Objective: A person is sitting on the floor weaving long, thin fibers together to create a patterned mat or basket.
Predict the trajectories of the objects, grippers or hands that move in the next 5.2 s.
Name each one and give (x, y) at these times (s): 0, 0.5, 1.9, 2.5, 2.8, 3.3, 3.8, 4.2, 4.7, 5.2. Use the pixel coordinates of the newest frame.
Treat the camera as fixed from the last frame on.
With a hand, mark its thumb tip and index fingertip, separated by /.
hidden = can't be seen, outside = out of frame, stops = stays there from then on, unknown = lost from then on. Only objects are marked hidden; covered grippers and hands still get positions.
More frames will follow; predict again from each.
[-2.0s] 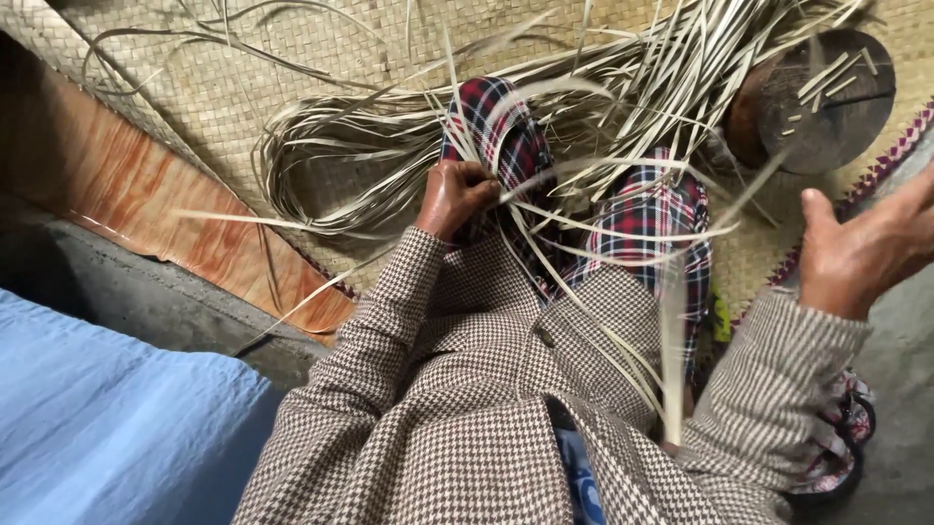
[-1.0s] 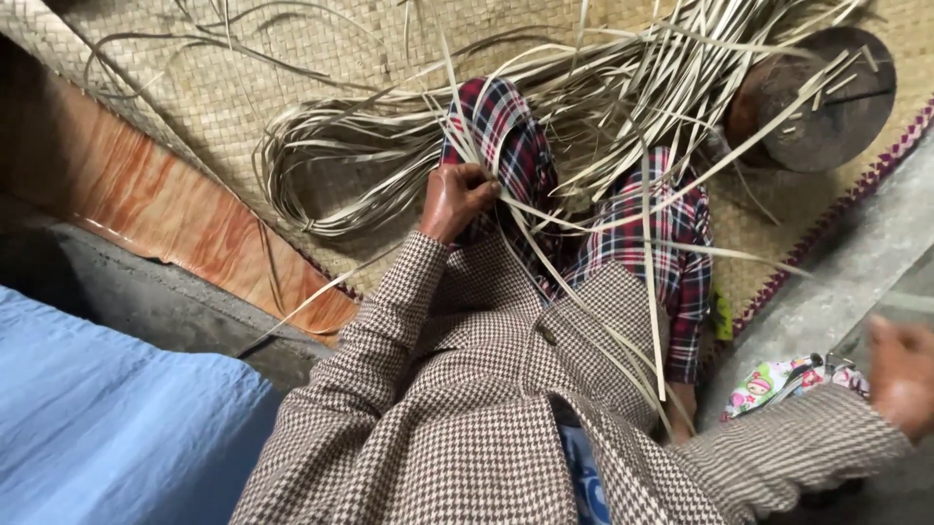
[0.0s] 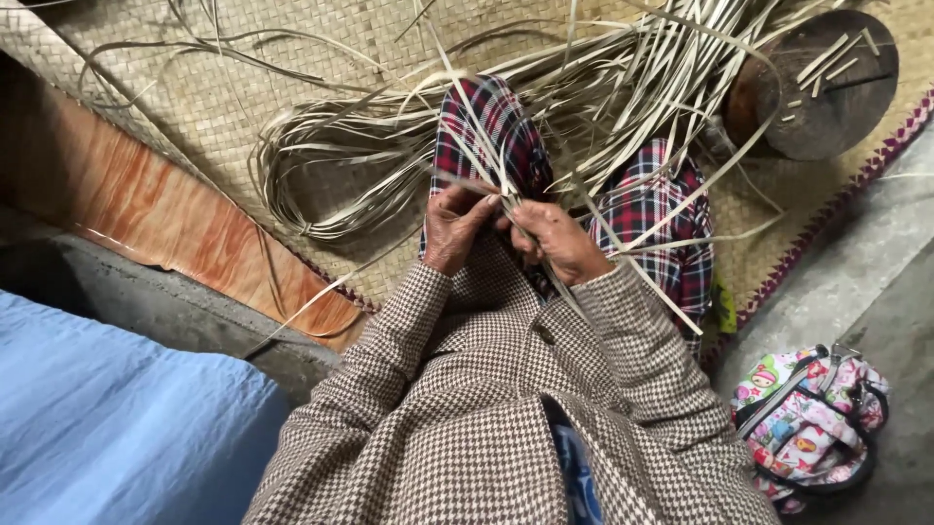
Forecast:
partly woven bunch of pale fiber strips: (509, 201) (500, 209) (481, 188) (485, 188) (491, 189) (484, 193) (474, 199) (479, 200) (479, 194) (477, 193)
left hand: (498, 198)/(493, 184) (512, 149)/(506, 144) (482, 196)/(472, 181) (490, 188)/(484, 186) (494, 186)/(484, 191) (490, 188)/(479, 205) (490, 194)/(476, 207) (486, 192)/(471, 206) stops
right hand: (516, 207)/(509, 221) (515, 227)/(517, 229) (492, 201)/(499, 212) (495, 201)/(497, 210) (507, 216)/(510, 213) (798, 423)/(794, 406) outside (747, 304)/(751, 297) (642, 218)/(641, 196) (694, 218)/(696, 213)

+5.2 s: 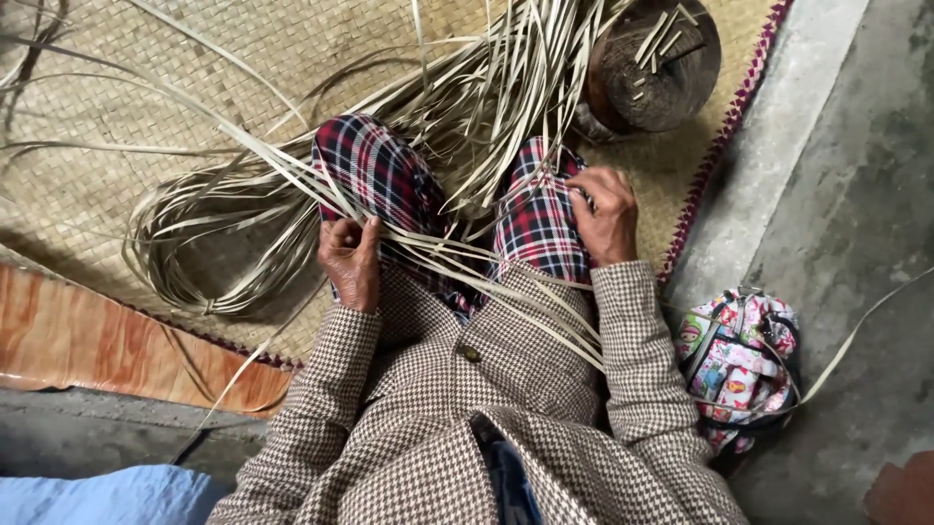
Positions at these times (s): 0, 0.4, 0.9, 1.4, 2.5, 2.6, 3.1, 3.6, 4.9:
partly woven bunch of pale fiber strips: (371, 225) (369, 227) (368, 227) (374, 229) (393, 235) (372, 230) stops
single long pale fiber strip: hidden (556, 111) (591, 94) (579, 84) (449, 149) (431, 174) (322, 262) (366, 249) (375, 174)
left hand: (376, 220)/(366, 232) (374, 218)/(364, 234) (376, 218)/(365, 236) (378, 220)/(369, 232) (414, 227)/(429, 211) (421, 226)/(433, 219) outside (253, 245)/(240, 232) (175, 292)/(168, 284)
right hand: (572, 195)/(571, 189) (523, 206)/(526, 204) (574, 207)/(575, 209) (520, 155)/(528, 151) (461, 237)/(451, 237) (444, 264)/(440, 262) (479, 218)/(481, 234) (422, 246)/(423, 250) (698, 92)/(709, 81)

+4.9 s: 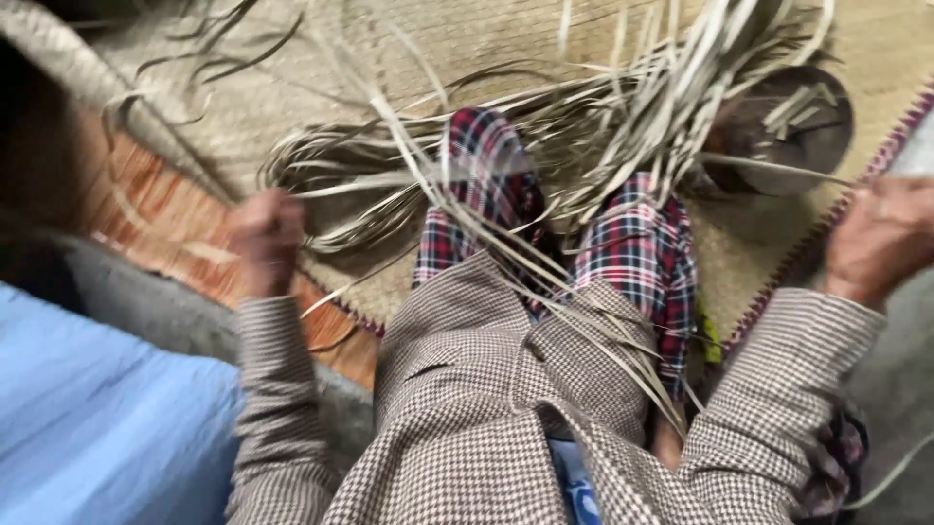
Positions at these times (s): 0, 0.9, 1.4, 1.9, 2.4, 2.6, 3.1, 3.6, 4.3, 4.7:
partly woven bunch of pale fiber strips: (450, 204) (450, 204) (468, 212) stops
single long pale fiber strip: (511, 169) (453, 208) (466, 216) (464, 202) (460, 206) (460, 207) (460, 206) (460, 205) (476, 204) (461, 206)
left hand: (297, 213)/(294, 204) (413, 187)/(409, 192) (467, 190)/(447, 176) (466, 204)/(455, 184) (456, 207)/(447, 200) (456, 211)/(453, 205) (455, 217)/(452, 210) stops
right hand: (849, 193)/(865, 186) (477, 212)/(476, 211) (481, 251)/(483, 252) (473, 209)/(472, 208) (471, 204)/(470, 202) (471, 204)/(472, 203) (468, 205)/(470, 204) (464, 208)/(468, 207) (487, 183)/(492, 184) (449, 217)/(462, 216)

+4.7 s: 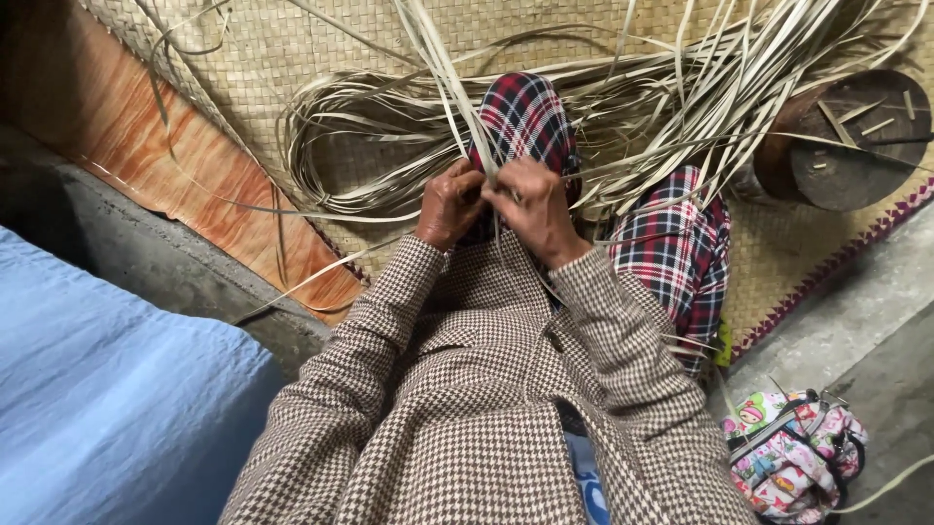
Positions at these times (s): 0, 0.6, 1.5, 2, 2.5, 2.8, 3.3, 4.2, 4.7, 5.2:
single long pale fiber strip: (496, 184) (513, 189) (519, 183) (518, 187) hidden hidden hidden hidden hidden hidden
left hand: (492, 193)/(482, 192) (491, 193)/(492, 189) stops
right hand: (483, 195)/(497, 196) (492, 237)/(494, 232) (516, 207)/(516, 202) (514, 202)/(514, 205) (516, 189)/(512, 173) (502, 172)/(511, 174) (484, 181)/(494, 175) (520, 199)/(522, 199) (516, 187)/(526, 184) (518, 183)/(533, 184)

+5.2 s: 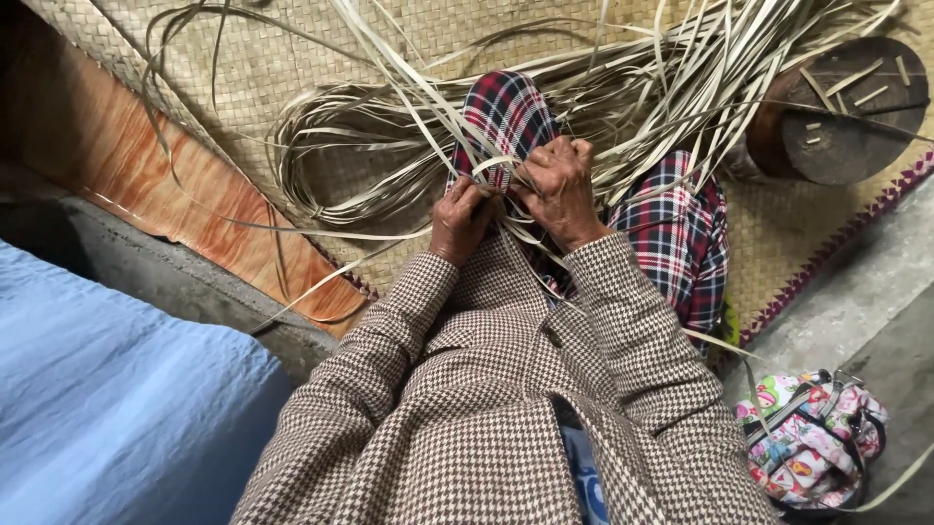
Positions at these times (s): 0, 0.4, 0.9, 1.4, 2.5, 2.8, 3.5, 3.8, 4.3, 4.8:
partly woven bunch of pale fiber strips: (493, 193) (493, 193) (492, 195) (494, 192) (495, 197) (494, 194) (503, 189) (505, 196) (506, 199) (513, 198)
left hand: (498, 195)/(491, 193) (497, 194)/(490, 195) (496, 196)/(492, 195) (496, 194)/(489, 196) (498, 189)/(487, 192) (496, 190)/(486, 190) (505, 187)/(493, 191) (491, 132)/(490, 142) (442, 42)/(444, 65) (503, 168)/(521, 188)
right hand: (508, 183)/(522, 183) (511, 183)/(528, 184) (510, 172)/(526, 175) (510, 197)/(517, 199) (509, 202)/(513, 203) (774, 241)/(771, 200) (514, 217)/(524, 194) (516, 214)/(520, 213) (523, 212)/(523, 216) (526, 210)/(527, 206)

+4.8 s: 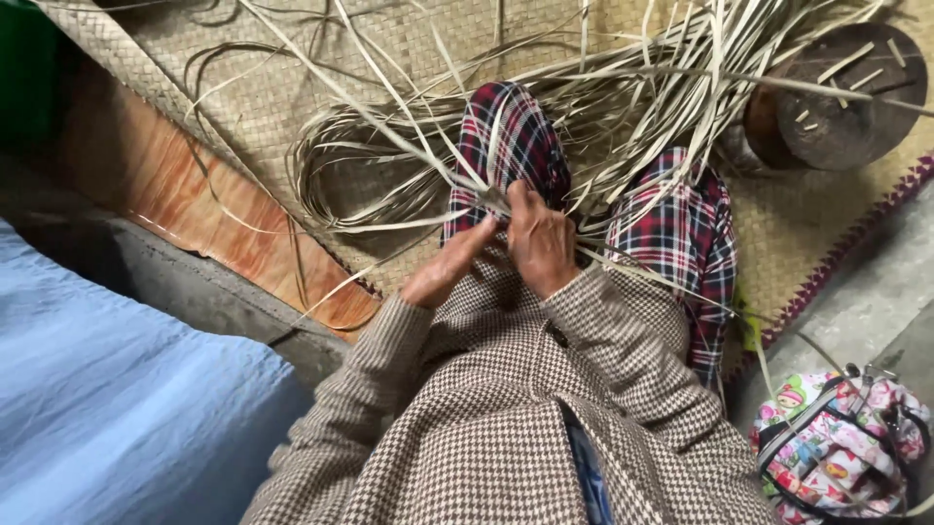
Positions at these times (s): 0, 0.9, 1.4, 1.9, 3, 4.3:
partly woven bunch of pale fiber strips: (498, 203) (502, 213) (519, 208) (515, 207) (503, 200) (510, 212)
left hand: (473, 169)/(499, 190) (476, 160)/(483, 179) unknown
right hand: (512, 213)/(512, 209) (512, 235)/(530, 242) (536, 223)/(537, 226) (530, 223)/(530, 224) (523, 217)/(518, 208) (794, 476)/(868, 417)

